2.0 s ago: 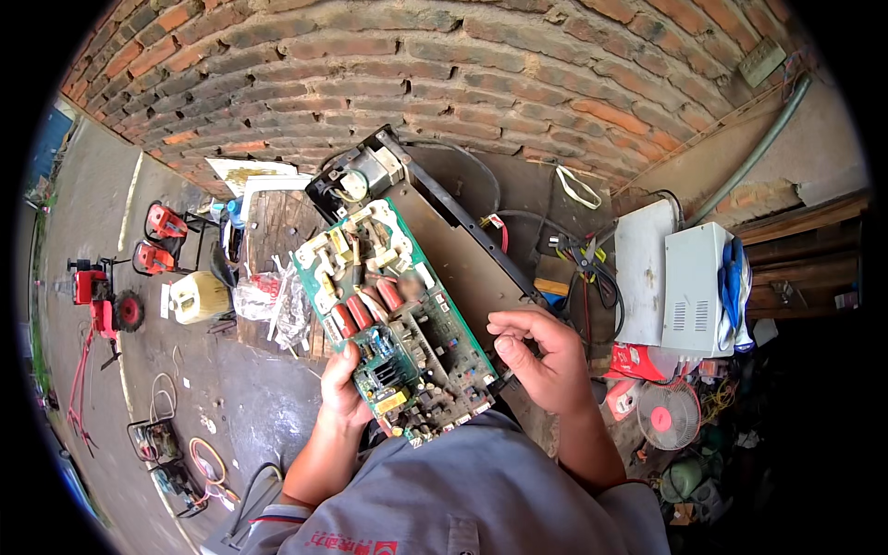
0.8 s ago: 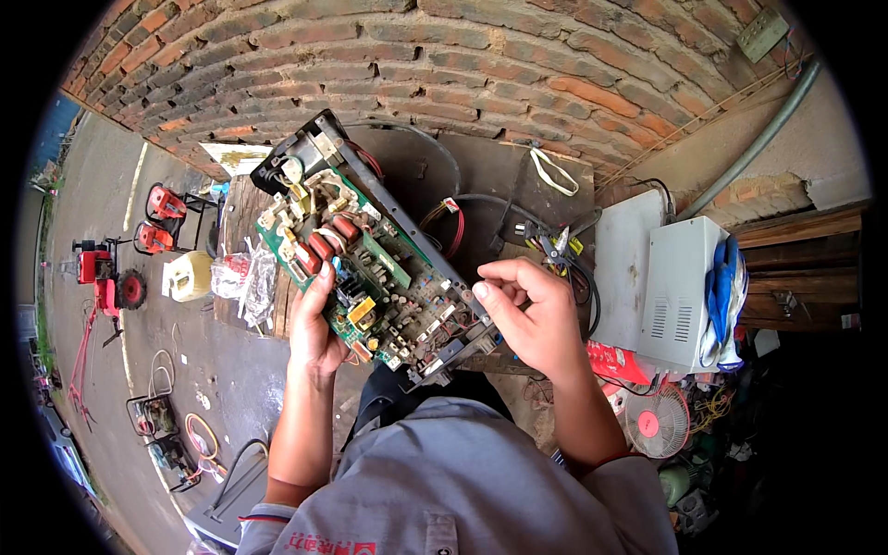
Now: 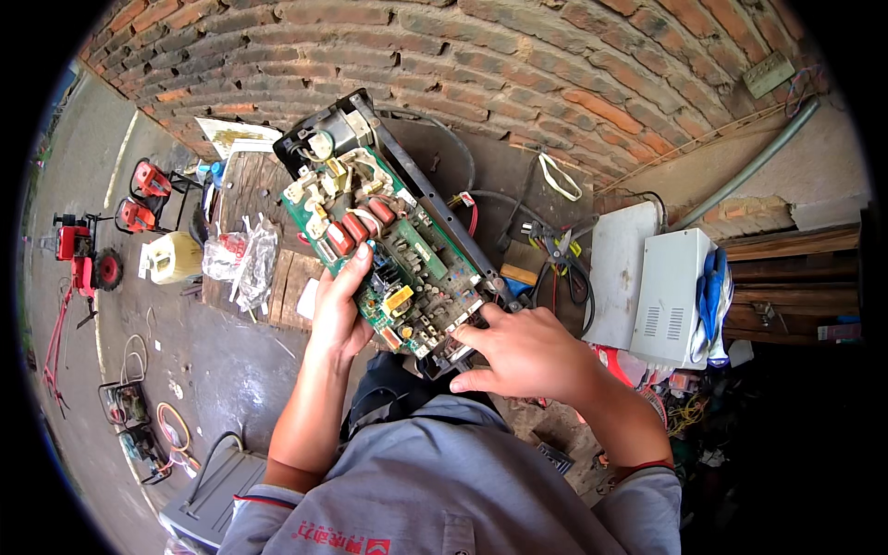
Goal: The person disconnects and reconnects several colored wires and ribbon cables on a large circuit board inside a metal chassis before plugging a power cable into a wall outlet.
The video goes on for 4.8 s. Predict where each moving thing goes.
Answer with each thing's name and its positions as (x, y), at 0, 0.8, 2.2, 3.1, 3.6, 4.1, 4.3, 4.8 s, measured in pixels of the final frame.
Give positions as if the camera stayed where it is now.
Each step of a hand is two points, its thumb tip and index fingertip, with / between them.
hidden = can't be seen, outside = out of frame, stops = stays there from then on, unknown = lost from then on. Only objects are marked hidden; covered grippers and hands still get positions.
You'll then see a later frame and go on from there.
short colored wire bundle with connectors: hidden (458, 341) (451, 339) (445, 344) (447, 343) (449, 355) (446, 359) (442, 359)
left hand: (358, 244)/(375, 232) (363, 245)/(375, 226) (365, 253)/(364, 229) (360, 241)/(367, 220) (360, 243)/(366, 222) (365, 243)/(368, 217) (369, 258)/(366, 234) (367, 262)/(359, 236)
right hand: (462, 386)/(470, 336) (464, 354)/(464, 336) (457, 345)/(461, 330) (453, 343)/(453, 331) (454, 339)/(458, 328) (452, 363)/(454, 347) (453, 368)/(456, 354) (457, 380)/(453, 359)

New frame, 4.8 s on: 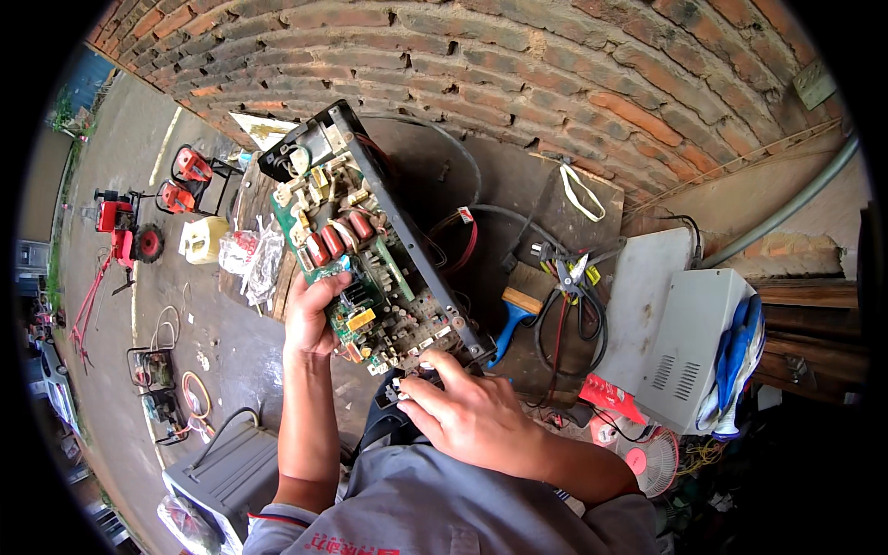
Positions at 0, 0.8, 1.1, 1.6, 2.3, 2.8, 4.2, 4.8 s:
large green circuit board: (365, 259) (364, 262) (366, 254) (359, 254) (350, 251) (360, 269) (409, 248) (410, 245)
short colored wire bundle with connectors: (402, 386) (404, 381) (419, 351) stops
left hand: (343, 277)/(342, 249) (360, 286)/(359, 255) (359, 287)/(358, 254) (333, 301)/(331, 272) (314, 304)/(312, 288) (331, 299)/(328, 285) (381, 296)/(353, 260) (380, 303)/(356, 266)
right hand: (410, 410)/(411, 389) (410, 409)/(414, 375) (446, 303)/(458, 276) (430, 272)/(436, 256) (423, 284)/(429, 269) (430, 284)/(426, 272) (470, 249)/(472, 239) (479, 250)/(479, 237)

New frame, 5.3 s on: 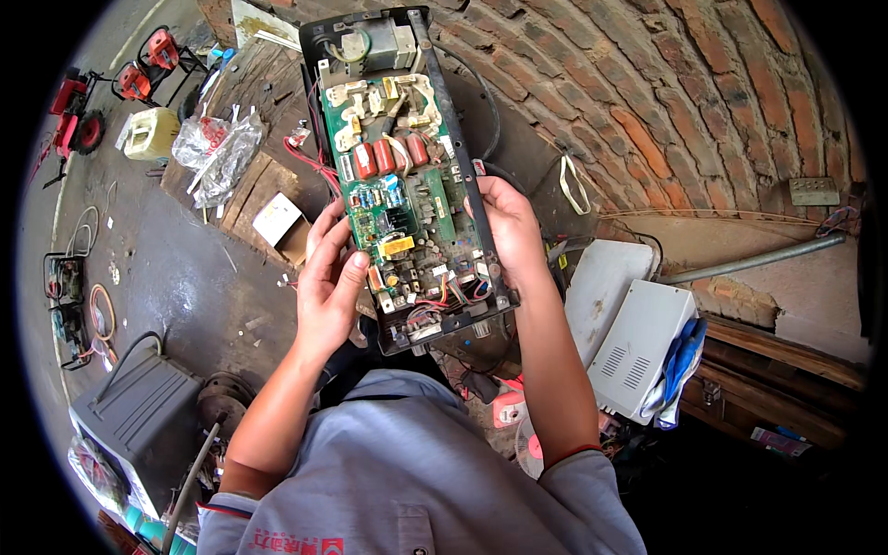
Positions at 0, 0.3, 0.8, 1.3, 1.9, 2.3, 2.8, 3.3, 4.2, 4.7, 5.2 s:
left hand: (366, 256)/(359, 212) (357, 254)/(354, 210) (357, 256)/(352, 212) (364, 256)/(358, 216) (361, 240)/(363, 224) (365, 241)/(367, 227) (355, 247)/(358, 248) (353, 234)/(357, 246) (351, 224)/(356, 237) (348, 225)/(354, 237) (355, 230)/(352, 235)
right hand: (467, 192)/(458, 189) (463, 190)/(454, 191) (460, 192)/(453, 191) (467, 193)/(458, 194) (472, 196)/(465, 199) (472, 200)/(470, 202) (474, 216)/(468, 211) (472, 213)/(466, 214) (467, 203)/(459, 204) (461, 201)/(455, 204) (464, 203)/(465, 203)

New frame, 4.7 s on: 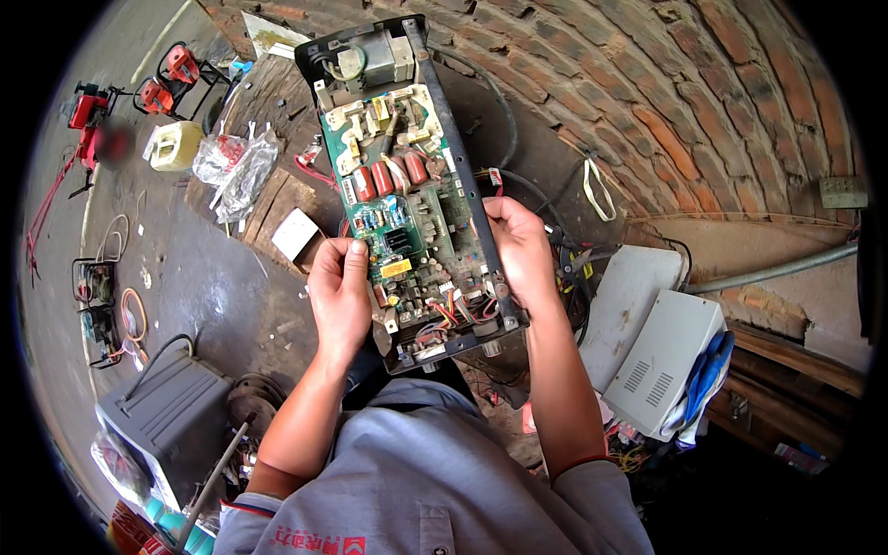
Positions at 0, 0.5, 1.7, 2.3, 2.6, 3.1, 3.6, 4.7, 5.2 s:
large green circuit board: (398, 196) (401, 197) (395, 181) (400, 194) (402, 190) (374, 142) (384, 142) (400, 199) (400, 190)
left hand: (358, 242)/(366, 253) (366, 247)/(364, 251) (346, 194)/(347, 212) (388, 308)/(379, 313) (382, 300)/(374, 304) (350, 185)/(344, 146) (351, 191)/(344, 147) (371, 319)/(357, 261) (369, 304)/(357, 257)
right hand: (475, 213)/(469, 216) (477, 216)/(479, 216) (471, 189)/(470, 200) (496, 270)/(496, 270) (498, 274)/(501, 275) (488, 160)/(490, 160) (447, 136)/(454, 140) (479, 265)/(480, 265) (505, 247)/(506, 243)

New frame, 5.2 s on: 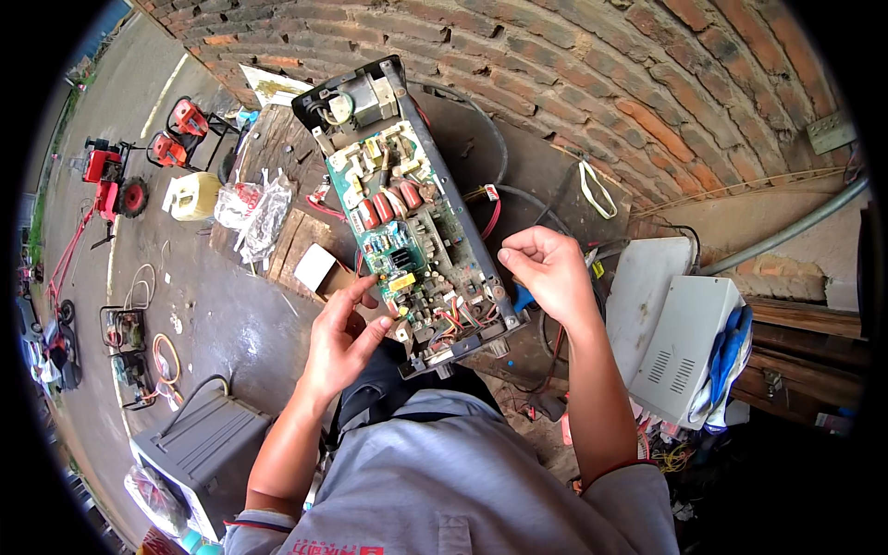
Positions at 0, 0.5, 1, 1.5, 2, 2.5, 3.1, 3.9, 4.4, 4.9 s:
short colored wire bundle with connectors: (455, 318) (462, 313) (473, 314) (466, 310) (460, 309) (459, 309) (457, 313) (459, 325) (479, 331) (485, 339)
left hand: (388, 322)/(372, 280) (445, 302)/(469, 287) (453, 304)/(468, 293) (457, 299)/(473, 291) (448, 298)/(471, 295) (445, 293)/(466, 292) (449, 297)/(474, 295) (411, 360)/(417, 336) (389, 371)/(390, 359) (394, 366)/(396, 356)
right hand: (506, 255)/(507, 251) (484, 312)/(495, 302) (520, 325)/(523, 321) (537, 374)/(537, 371) (522, 371)/(525, 370) (517, 377)/(518, 376) (512, 378)/(514, 377) (478, 308)/(485, 305) (489, 327)/(492, 321) (497, 331)/(493, 329)

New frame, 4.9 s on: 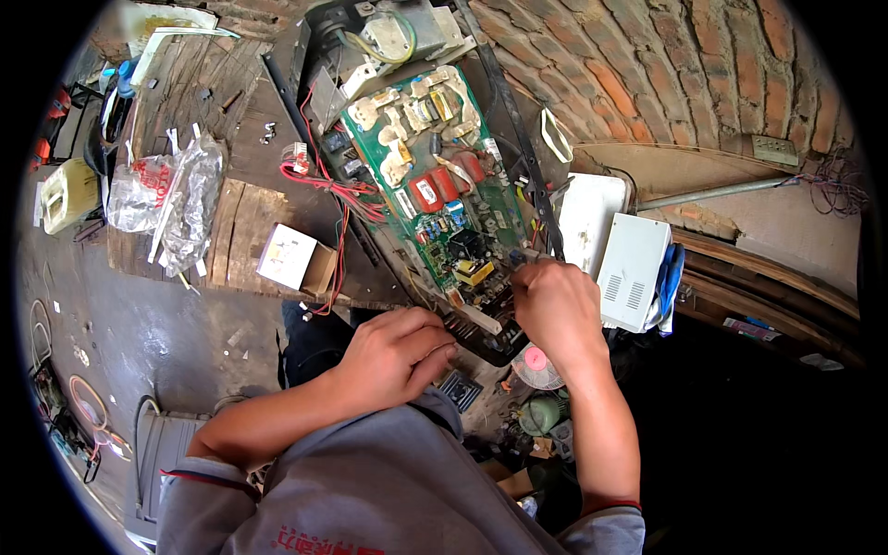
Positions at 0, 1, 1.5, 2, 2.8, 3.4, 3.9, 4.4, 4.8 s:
short colored wire bundle with connectors: (513, 298) hidden hidden (514, 297) (507, 289) hidden hidden hidden (473, 295)
left hand: (448, 354)/(448, 343) (444, 333)/(440, 297) (444, 334)/(441, 298) (445, 350)/(443, 313) (440, 344)/(442, 315) (442, 341)/(442, 317) (443, 337)/(438, 319) (438, 332)/(433, 312) (424, 357)/(413, 353)
right hand: (532, 291)/(523, 288) (528, 286)/(530, 290) (526, 290)/(526, 294) (527, 300)/(528, 296) (516, 303)/(527, 301) (510, 299)/(516, 300) (507, 302)/(516, 301) (518, 290)/(520, 288) (582, 241)/(573, 242)

